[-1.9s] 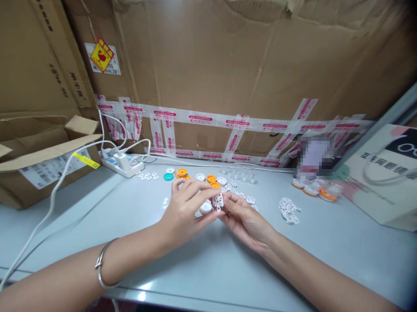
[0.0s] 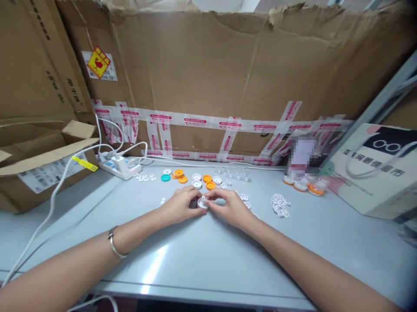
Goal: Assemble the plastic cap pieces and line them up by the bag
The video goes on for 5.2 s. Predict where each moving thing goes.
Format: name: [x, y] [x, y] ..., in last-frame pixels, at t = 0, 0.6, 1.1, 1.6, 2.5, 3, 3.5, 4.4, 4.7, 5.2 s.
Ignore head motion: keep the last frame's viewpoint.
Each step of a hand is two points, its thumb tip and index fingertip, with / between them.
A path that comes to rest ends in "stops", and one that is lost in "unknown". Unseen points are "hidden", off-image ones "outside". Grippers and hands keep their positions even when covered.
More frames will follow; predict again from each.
white and orange round base: [203, 204] [202, 203] [205, 189] [201, 184] [202, 183] [202, 185] [200, 187] [198, 182] stops
flat white figure insert: [205, 198] [203, 199] [207, 183] [202, 178] [204, 175] [204, 176] [205, 177] [196, 172] [201, 174] [199, 174]
clear plastic dome cap: [247, 178] [247, 178] [248, 175] [248, 173] [208, 172] [205, 178] [204, 180] [197, 175] [201, 176] [201, 176]
left hand: [206, 211]/[203, 204] [208, 212]/[204, 203] [211, 196]/[211, 188] [208, 190]/[208, 184] [206, 188]/[207, 180] [205, 190]/[211, 183] [206, 190]/[206, 183] [202, 183]/[199, 178] [203, 186]/[204, 179] [204, 187]/[205, 181]
right hand: [206, 202]/[202, 200] [206, 202]/[201, 200] [226, 178]/[223, 170] [242, 175]/[250, 170] [212, 174]/[213, 167] [209, 180]/[207, 172] [205, 182]/[210, 181] [209, 182]/[212, 175] [205, 188]/[209, 184] [207, 186]/[209, 183]

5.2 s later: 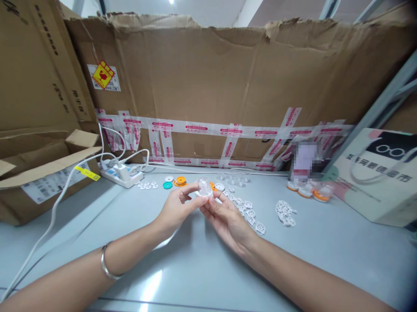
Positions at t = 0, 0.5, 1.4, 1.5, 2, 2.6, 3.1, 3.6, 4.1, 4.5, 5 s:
white and orange round base: [205, 194] [221, 186] [289, 193] [294, 194] stops
flat white figure insert: [204, 186] [220, 182] [290, 186] [295, 187] stops
clear plastic dome cap: [205, 187] [220, 183] [290, 187] [295, 188] stops
teal plastic disc: [167, 185] [167, 185] [167, 185] [167, 185] [167, 185] [167, 185] [167, 185] [167, 185] [168, 183] [170, 182] [211, 215]
small white spindle disc: hidden hidden hidden hidden hidden [139, 182] [170, 198] [210, 218] [210, 218] [210, 218] hidden
left hand: [207, 197]/[208, 190] [207, 201]/[206, 189] [151, 154]/[153, 151] [146, 161]/[148, 161] [147, 187]/[149, 188] [136, 184]/[140, 184] [176, 189]/[179, 192] [207, 207]/[206, 208] [169, 187]/[170, 183] [173, 187]/[174, 179] [212, 222]/[214, 214]
right hand: [211, 197]/[212, 193] [224, 179]/[221, 180] unknown

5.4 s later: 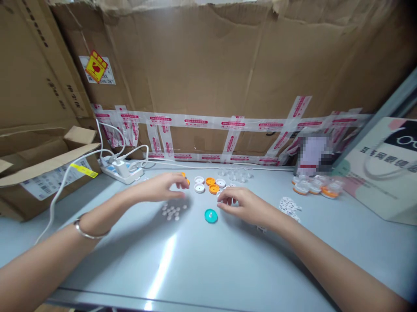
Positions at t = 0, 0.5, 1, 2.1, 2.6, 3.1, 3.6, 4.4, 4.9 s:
teal plastic disc: [210, 216] [210, 216] [210, 216] [207, 212] [206, 211] stops
tiny white gear: hidden hidden [149, 201] [205, 209] [203, 210] [202, 212] [203, 209] hidden hidden
left hand: [185, 197]/[188, 191] [139, 206]/[144, 206] [146, 202]/[146, 206] [204, 209]/[206, 213] [204, 207]/[209, 207] [199, 213]/[206, 216] [199, 212]/[209, 209] [198, 212]/[208, 210] [198, 213]/[207, 215]
right hand: [221, 205]/[220, 207] [219, 206]/[217, 208] [218, 207]/[217, 209] [205, 218]/[206, 209] [206, 220]/[206, 203] [210, 213]/[206, 210] [209, 211]/[205, 208] [208, 212]/[203, 211] [209, 212]/[204, 214]

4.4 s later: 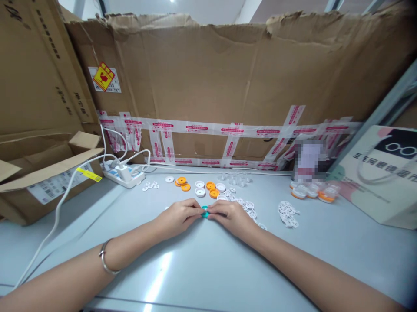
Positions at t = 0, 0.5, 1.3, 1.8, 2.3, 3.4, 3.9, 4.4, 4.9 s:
tiny white gear: hidden hidden hidden hidden hidden [170, 207] [186, 208] [194, 210] [203, 213]
left hand: [200, 216]/[209, 214] [200, 217]/[208, 218] [200, 216]/[210, 214] [200, 215]/[208, 217] [181, 194]/[185, 196] [168, 209]/[172, 208] [183, 206]/[187, 209] [201, 212]/[203, 215] [200, 219]/[205, 222]
right hand: [209, 216]/[204, 215] [210, 215]/[205, 218] [209, 215]/[202, 212] [209, 215]/[204, 217] [209, 215]/[206, 213] [210, 214]/[204, 204] stops

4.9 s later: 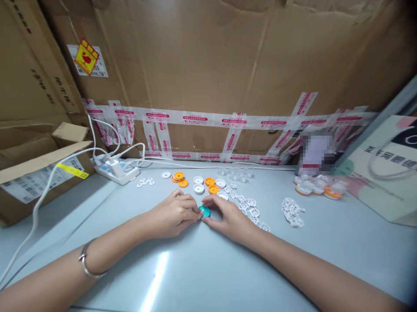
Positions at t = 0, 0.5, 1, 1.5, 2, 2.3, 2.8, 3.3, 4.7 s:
tiny white gear: hidden [182, 208] [182, 208] [203, 204] [208, 208] [207, 210] [207, 211] [207, 213] [209, 217]
left hand: [197, 220]/[204, 223] [177, 201]/[180, 202] [180, 207]/[183, 210] [201, 206]/[203, 206] [195, 219]/[202, 216] [195, 219]/[202, 218] [194, 217]/[203, 217] [194, 217]/[202, 217] [202, 188]/[199, 184]
right hand: [205, 219]/[202, 205] [206, 219]/[203, 203] [209, 208]/[206, 196] [207, 208]/[200, 206] [213, 210]/[208, 213] [211, 212]/[206, 214] [212, 212]/[208, 215] [215, 215]/[211, 219] [208, 224]/[207, 213]

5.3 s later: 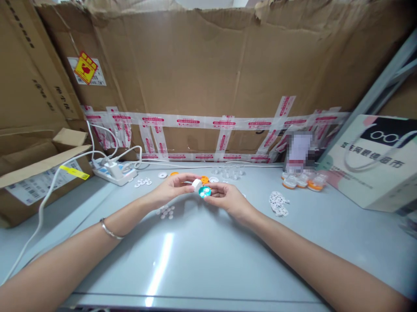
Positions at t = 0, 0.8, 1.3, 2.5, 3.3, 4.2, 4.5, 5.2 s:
teal plastic disc: [205, 192] [205, 193] [206, 190] [205, 185] [205, 188] hidden hidden [194, 209]
white round housing: [196, 184] [200, 190] [200, 189] [201, 185] [201, 189] [192, 202] stops
left hand: [196, 188]/[201, 179] [201, 196]/[205, 186] [201, 194]/[204, 183] [200, 191]/[201, 182] [200, 197]/[201, 188] [195, 209]/[198, 203] [195, 212]/[199, 204] [163, 190]/[164, 192]
right hand: [202, 197]/[201, 187] [202, 198]/[200, 188] [202, 196]/[201, 184] [205, 191]/[205, 185] [202, 195]/[203, 192] [197, 203]/[202, 193] [199, 206]/[200, 197] [213, 187]/[208, 186]

